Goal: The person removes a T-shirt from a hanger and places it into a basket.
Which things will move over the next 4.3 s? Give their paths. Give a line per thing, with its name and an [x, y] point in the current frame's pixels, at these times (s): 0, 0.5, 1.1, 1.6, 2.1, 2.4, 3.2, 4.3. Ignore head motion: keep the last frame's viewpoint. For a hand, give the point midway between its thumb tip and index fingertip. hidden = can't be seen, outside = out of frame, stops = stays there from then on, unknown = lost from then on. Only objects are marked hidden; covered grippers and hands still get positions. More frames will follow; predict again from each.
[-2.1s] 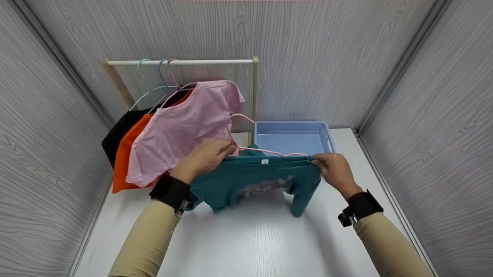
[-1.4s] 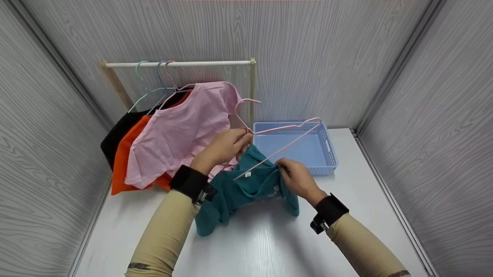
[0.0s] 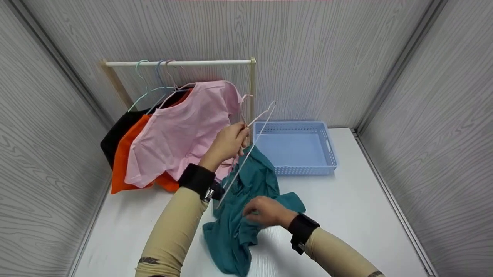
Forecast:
teal T-shirt: [245, 204] [244, 204] [244, 204] [244, 204] [244, 204] [246, 199] [261, 200] [294, 176]
pink wire hanger: [250, 129] [213, 133] [228, 99] [241, 99] [243, 96] stops
left hand: [245, 129] [211, 133] [227, 93] [238, 96] [219, 139] [220, 171] [214, 183] [216, 183]
right hand: [242, 213] [275, 207] [286, 209] [287, 211] [272, 200] [236, 211] [273, 206] [306, 159]

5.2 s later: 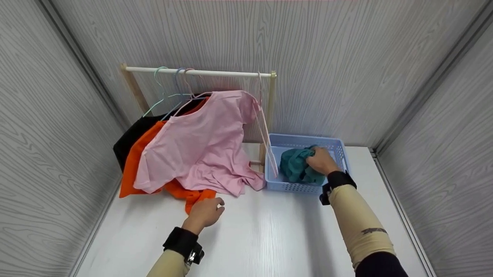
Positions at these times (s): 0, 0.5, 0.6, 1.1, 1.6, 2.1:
pink T-shirt: [200, 142] [200, 142] [200, 142] [200, 142] [208, 142] [216, 144]
left hand: [221, 203] [221, 196] [220, 194] [195, 154] [164, 129] [180, 128]
right hand: [307, 150] [306, 154] [304, 162] [297, 191] [299, 199] [304, 207]

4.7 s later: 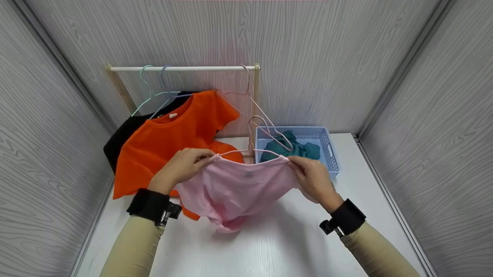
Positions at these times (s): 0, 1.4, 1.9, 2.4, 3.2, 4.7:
pink T-shirt: [237, 187] [245, 193] [245, 194] [247, 196] [245, 198] [245, 200]
pink wire hanger: [253, 150] [232, 162] [230, 161] [228, 163] stops
left hand: [213, 156] [226, 164] [224, 163] [221, 162] stops
right hand: [283, 159] [305, 169] [304, 169] [302, 173] [306, 176] [298, 181]

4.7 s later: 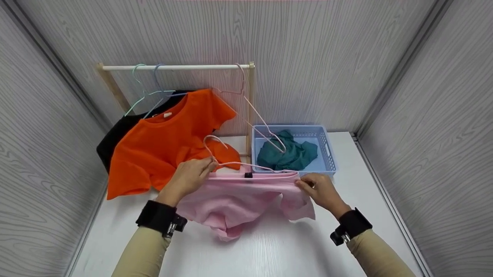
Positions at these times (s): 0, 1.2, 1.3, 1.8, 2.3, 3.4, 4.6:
pink T-shirt: [239, 200] [240, 206] [239, 206] [236, 219] [237, 221] [242, 221] [242, 221]
pink wire hanger: [220, 164] [228, 162] [227, 162] [238, 156] [253, 146] [259, 148] [211, 107]
left hand: [212, 165] [218, 165] [219, 165] [231, 160] [247, 151] [252, 152] [208, 108]
right hand: [293, 181] [272, 177] [269, 177] [250, 189] [240, 200] [235, 215] [280, 208]

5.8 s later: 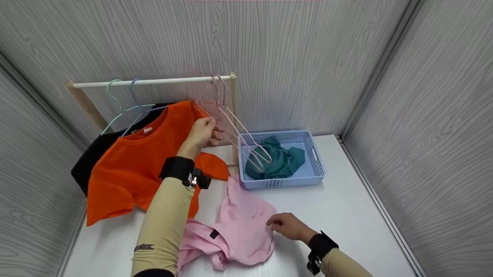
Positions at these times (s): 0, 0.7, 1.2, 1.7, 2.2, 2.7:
pink T-shirt: [235, 231] [231, 229] [244, 237] [281, 226] [298, 171] [285, 138]
left hand: [215, 118] [202, 180] [200, 188] [198, 192] [195, 194] [193, 199]
right hand: [267, 221] [222, 243] [247, 233] [282, 215] [302, 157] [287, 134]

